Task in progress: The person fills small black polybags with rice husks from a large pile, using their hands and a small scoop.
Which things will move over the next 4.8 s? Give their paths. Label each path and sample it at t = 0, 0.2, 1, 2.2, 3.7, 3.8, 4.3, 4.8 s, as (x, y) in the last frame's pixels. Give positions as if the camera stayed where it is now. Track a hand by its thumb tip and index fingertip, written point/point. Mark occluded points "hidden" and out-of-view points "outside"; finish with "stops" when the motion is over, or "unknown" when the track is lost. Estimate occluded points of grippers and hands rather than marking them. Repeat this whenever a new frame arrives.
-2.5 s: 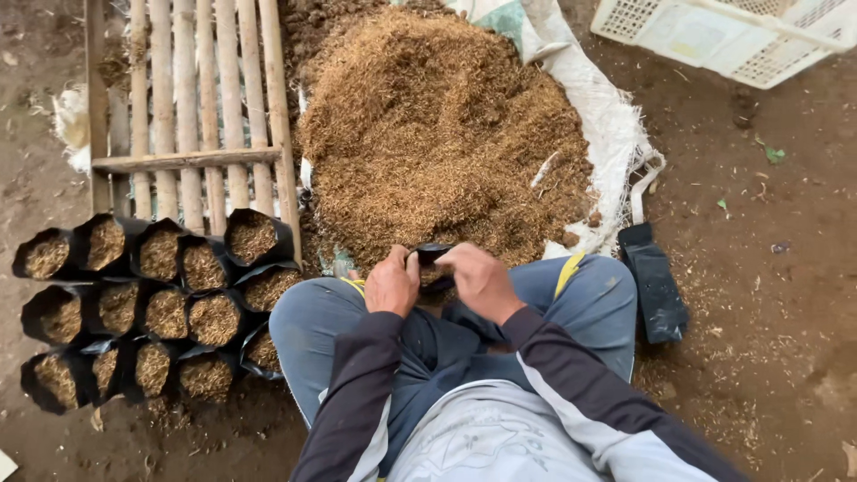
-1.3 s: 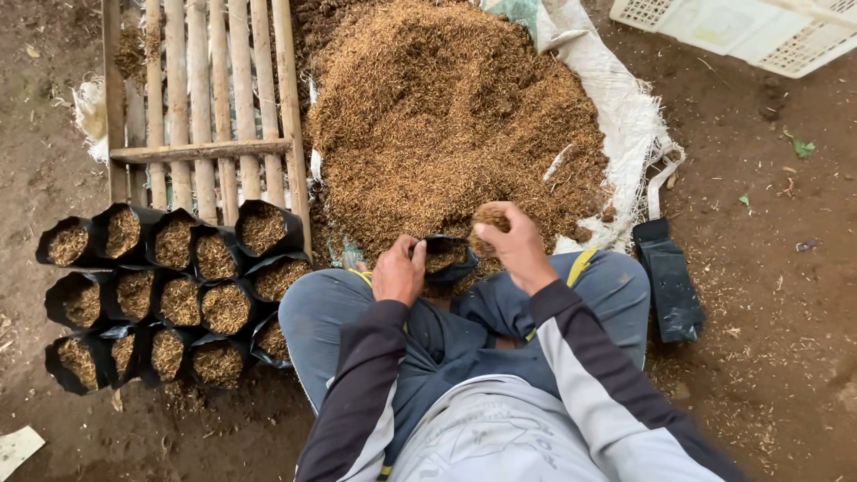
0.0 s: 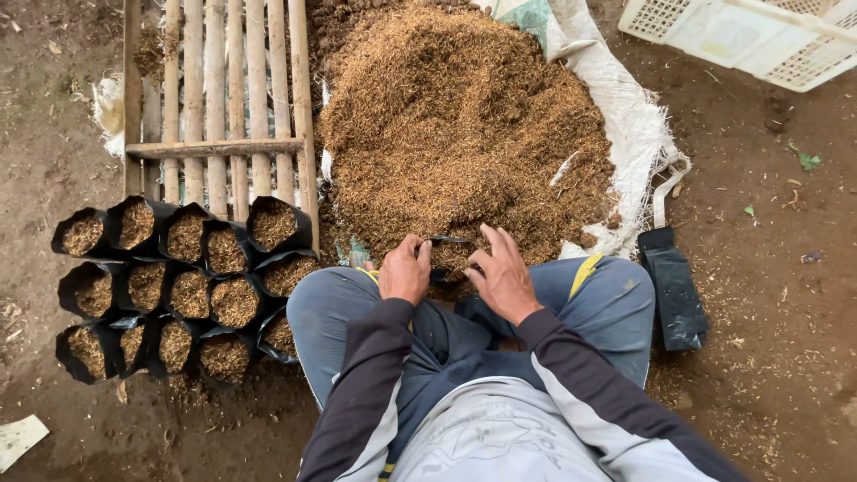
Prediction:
left hand: (428, 243)/(426, 251) (422, 241)/(423, 246) (429, 243)/(427, 251) (427, 243)/(426, 250) (447, 262)/(434, 247) (449, 261)/(435, 244) (439, 251)/(436, 238) (440, 251)/(435, 238)
right hand: (469, 270)/(472, 262) (470, 253)/(471, 250) (481, 257)/(455, 261) (485, 262)/(452, 251) (464, 259)/(476, 245) (473, 252)/(478, 244) (479, 258)/(479, 248) (479, 256)/(475, 250)

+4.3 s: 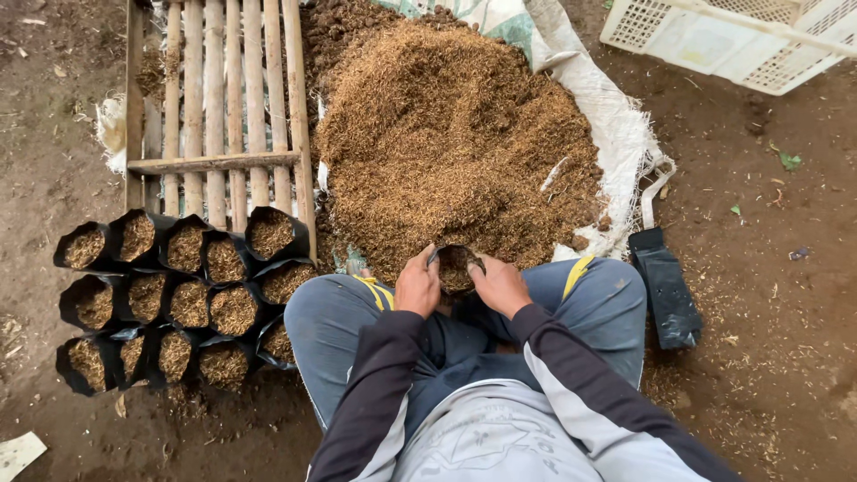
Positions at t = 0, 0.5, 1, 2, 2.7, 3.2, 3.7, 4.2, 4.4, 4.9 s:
left hand: (435, 257)/(433, 245) (437, 257)/(431, 245) (447, 265)/(424, 256) (447, 274)/(418, 277) (451, 281)/(444, 293) (447, 279)/(445, 282) (452, 272)/(419, 277) (443, 269)/(424, 256) (443, 269)/(425, 254) (455, 270)/(442, 284)
right hand: (474, 262)/(475, 253) (475, 261)/(471, 255) (470, 258)/(477, 260) (474, 261)/(479, 272) (477, 262)/(477, 283) (474, 259)/(477, 279) (473, 265)/(474, 278) stops

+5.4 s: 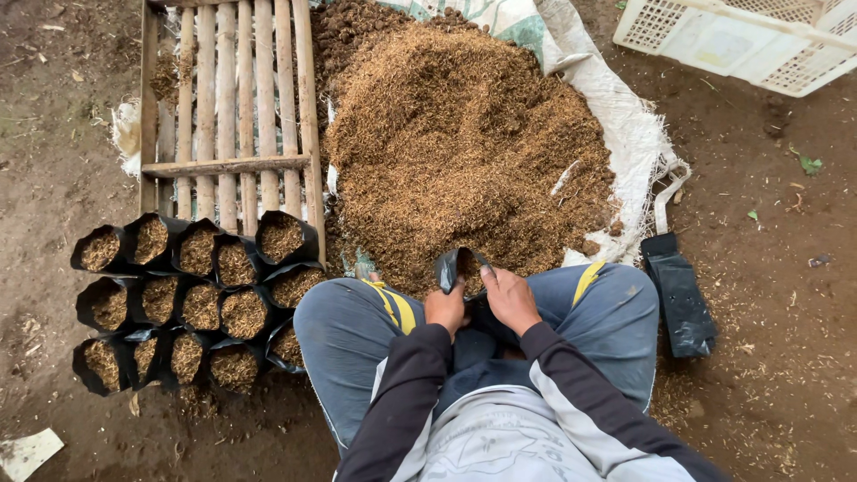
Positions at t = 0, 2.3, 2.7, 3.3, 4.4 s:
black polybag with rice husks: (462, 274) (136, 196) (129, 205) (129, 184) (123, 194)
left hand: (465, 277)/(456, 296) (191, 200)/(164, 208) (172, 198)/(164, 217) (112, 165)/(118, 171) (146, 209)/(142, 215)

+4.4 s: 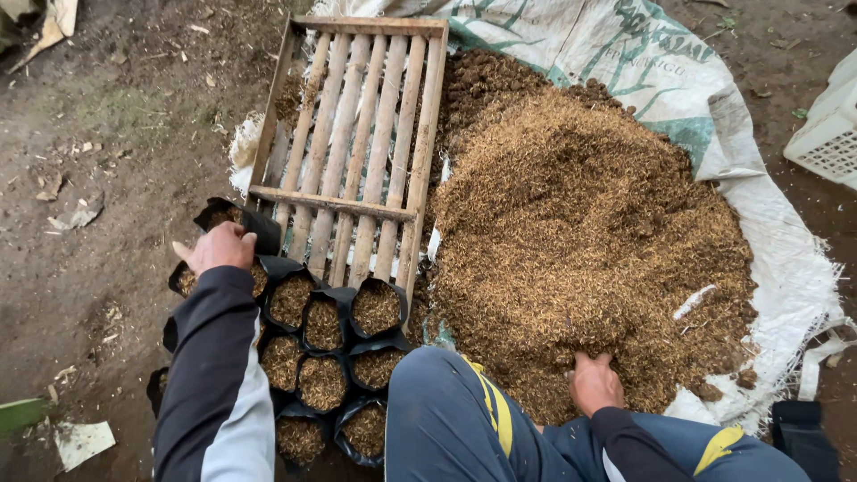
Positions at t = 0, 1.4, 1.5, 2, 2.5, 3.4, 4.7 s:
black polybag with rice husks: (236, 225) (255, 233) stops
left hand: (250, 237)/(244, 241) (456, 409)/(452, 391) (454, 411)/(448, 390) (451, 404)/(448, 389) (451, 400)/(446, 385) (457, 402)/(452, 388) (462, 405)/(457, 390)
right hand: (571, 374)/(580, 368) (578, 372)/(579, 357) (589, 370)/(592, 355) (595, 377)/(608, 353) (588, 371)/(589, 369) (590, 381)/(588, 395) outside

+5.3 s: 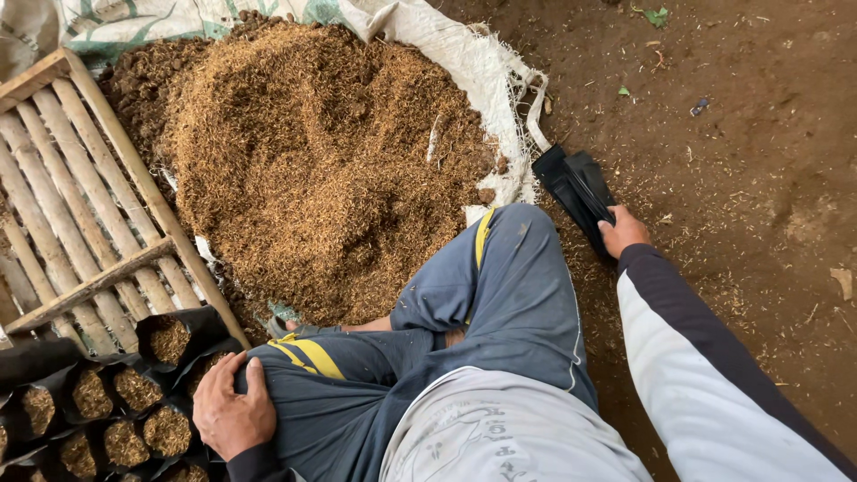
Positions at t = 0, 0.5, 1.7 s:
flat empty black polybag: (589, 198) (587, 197) (638, 200)
left hand: (252, 362)/(244, 354) (250, 362)/(242, 357) (392, 340)/(375, 335)
right hand: (599, 222)/(609, 209) (592, 228)/(609, 215) (643, 193)/(644, 198)

